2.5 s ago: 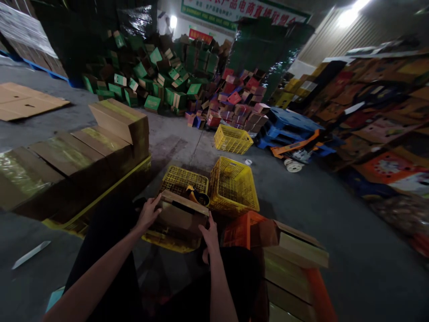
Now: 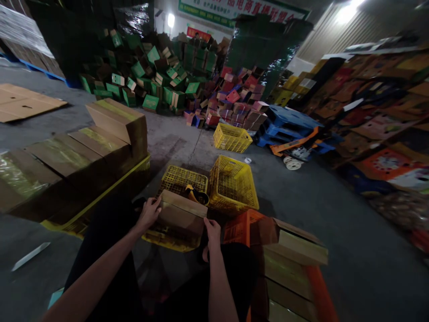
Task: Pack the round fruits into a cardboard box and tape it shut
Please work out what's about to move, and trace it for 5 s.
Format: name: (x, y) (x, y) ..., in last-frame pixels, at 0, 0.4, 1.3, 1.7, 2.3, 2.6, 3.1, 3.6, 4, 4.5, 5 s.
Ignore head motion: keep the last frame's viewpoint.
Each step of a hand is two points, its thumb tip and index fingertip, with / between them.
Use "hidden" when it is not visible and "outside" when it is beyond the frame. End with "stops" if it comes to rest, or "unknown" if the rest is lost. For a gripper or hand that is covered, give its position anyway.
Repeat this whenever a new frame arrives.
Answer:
left hand: (158, 208)/(161, 198) (159, 207)/(161, 198) (159, 201)/(157, 196) (160, 199)/(161, 198) (160, 199)/(160, 197) (160, 199)/(157, 193) (160, 199)/(161, 197) (161, 199)/(161, 196) (164, 200)/(162, 200) stops
right hand: (205, 216)/(204, 221) (205, 216)/(204, 221) (205, 218)/(205, 218) (205, 218)/(205, 216) (202, 219)/(206, 213) (198, 218)/(204, 212) (198, 218)/(202, 213) (192, 220)/(203, 213) (192, 220)/(203, 213) (187, 228)/(202, 208) (188, 231)/(191, 199)

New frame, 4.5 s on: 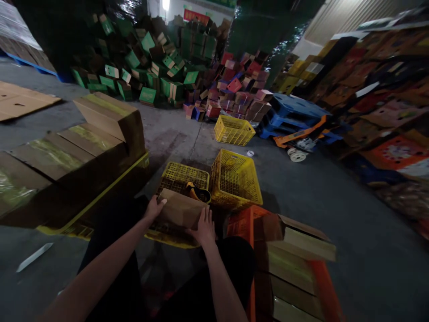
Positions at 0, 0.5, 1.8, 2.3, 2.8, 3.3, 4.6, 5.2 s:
left hand: (164, 199)/(161, 198) (164, 199)/(161, 195) (170, 203)/(164, 190) (183, 221)/(185, 207) (184, 221)/(184, 206) (185, 222)/(184, 207) (166, 215)/(174, 204) (178, 219)/(178, 206)
right hand: (188, 228)/(203, 207) (189, 232)/(192, 198) (188, 234)/(192, 200) (189, 232)/(192, 200) (193, 221)/(209, 207) (198, 217)/(206, 206) (199, 218)/(207, 206) (200, 208)/(209, 202)

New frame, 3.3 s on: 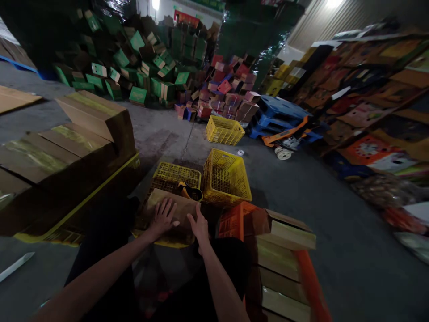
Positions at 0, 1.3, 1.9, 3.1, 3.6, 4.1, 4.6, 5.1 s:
yellow tape dispenser: (190, 191) (190, 191) (190, 191) (185, 176) (173, 193) stops
left hand: (177, 219)/(176, 204) (158, 213)/(166, 203) (170, 217)/(170, 205) (174, 218)/(171, 203) (172, 218)/(169, 207) (162, 202)/(165, 197) (161, 181)/(164, 189) (161, 183)/(162, 187)
right hand: (190, 214)/(198, 203) (190, 214)/(199, 203) (192, 205)/(200, 199) (185, 181)/(190, 182) (177, 191)/(175, 193) (179, 193)/(176, 194) stops

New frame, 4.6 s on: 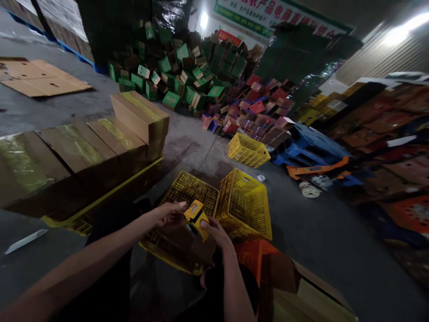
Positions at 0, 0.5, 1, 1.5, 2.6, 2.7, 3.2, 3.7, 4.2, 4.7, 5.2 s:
yellow tape dispenser: (197, 220) (195, 218) (195, 219) (194, 217) (193, 217) (194, 218) (195, 219) (194, 219) (193, 220) (186, 218) (184, 217)
left hand: (186, 201)/(185, 209) (186, 204)/(184, 206) (184, 204)/(183, 206) (183, 201)/(181, 204) (181, 201)/(177, 204) (180, 200)/(176, 203) (178, 199)/(173, 202) (175, 198)/(170, 202) (168, 199)/(165, 201) (162, 201)/(161, 203) (161, 203)/(160, 205)
right hand: (201, 222)/(197, 220) (200, 221)/(196, 218) (198, 221)/(195, 219) (196, 219)/(193, 219) (195, 217)/(195, 222) (196, 218)/(195, 223) (197, 220)/(198, 225) (196, 220)/(199, 226) (195, 220)/(201, 228) (187, 217)/(196, 225) (184, 216)/(194, 224)

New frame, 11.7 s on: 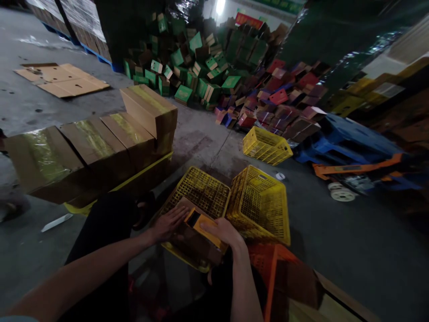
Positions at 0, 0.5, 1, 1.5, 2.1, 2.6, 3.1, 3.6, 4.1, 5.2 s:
yellow tape dispenser: (203, 226) (206, 229) (206, 228) (209, 232) (210, 232) (213, 235) (214, 234) (214, 236) (217, 238) (218, 241)
left hand: (184, 238)/(190, 213) (186, 241)/(191, 214) (188, 244)/(193, 216) (188, 243)/(194, 215) (191, 249)/(196, 218) (190, 247)/(195, 218) (193, 250)/(197, 219) (194, 252)/(199, 220) (193, 251)/(199, 220) (195, 254)/(202, 223)
right hand: (203, 225)/(212, 235) (205, 226)/(214, 236) (205, 226)/(214, 238) (212, 232)/(221, 242) (211, 231)/(219, 242) (214, 238)/(221, 246) (214, 235)/(222, 246) (214, 237)/(222, 246) (218, 241)/(225, 250) (219, 244)/(227, 252)

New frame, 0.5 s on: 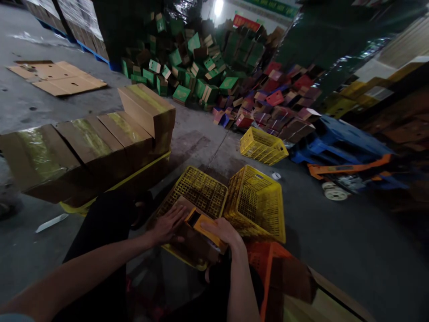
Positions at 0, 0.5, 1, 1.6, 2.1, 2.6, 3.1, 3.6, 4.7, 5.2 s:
yellow tape dispenser: (204, 226) (204, 226) (207, 229) (208, 230) (210, 232) (211, 232) (211, 233) (214, 236) (216, 238) (218, 239)
left hand: (184, 239)/(189, 213) (186, 242)/(191, 214) (185, 241)/(191, 214) (189, 246)/(194, 216) (187, 245)/(193, 216) (191, 248)/(195, 218) (192, 249)/(196, 218) (191, 249)/(196, 218) (193, 252)/(200, 222) (191, 250)/(200, 222)
right hand: (202, 223)/(211, 234) (203, 223)/(211, 235) (209, 230)/(218, 239) (208, 229)/(216, 239) (211, 235)/(219, 243) (211, 232)/(219, 243) (211, 234)/(219, 244) (215, 238)/(222, 247) (216, 241)/(224, 249) (219, 242)/(227, 250)

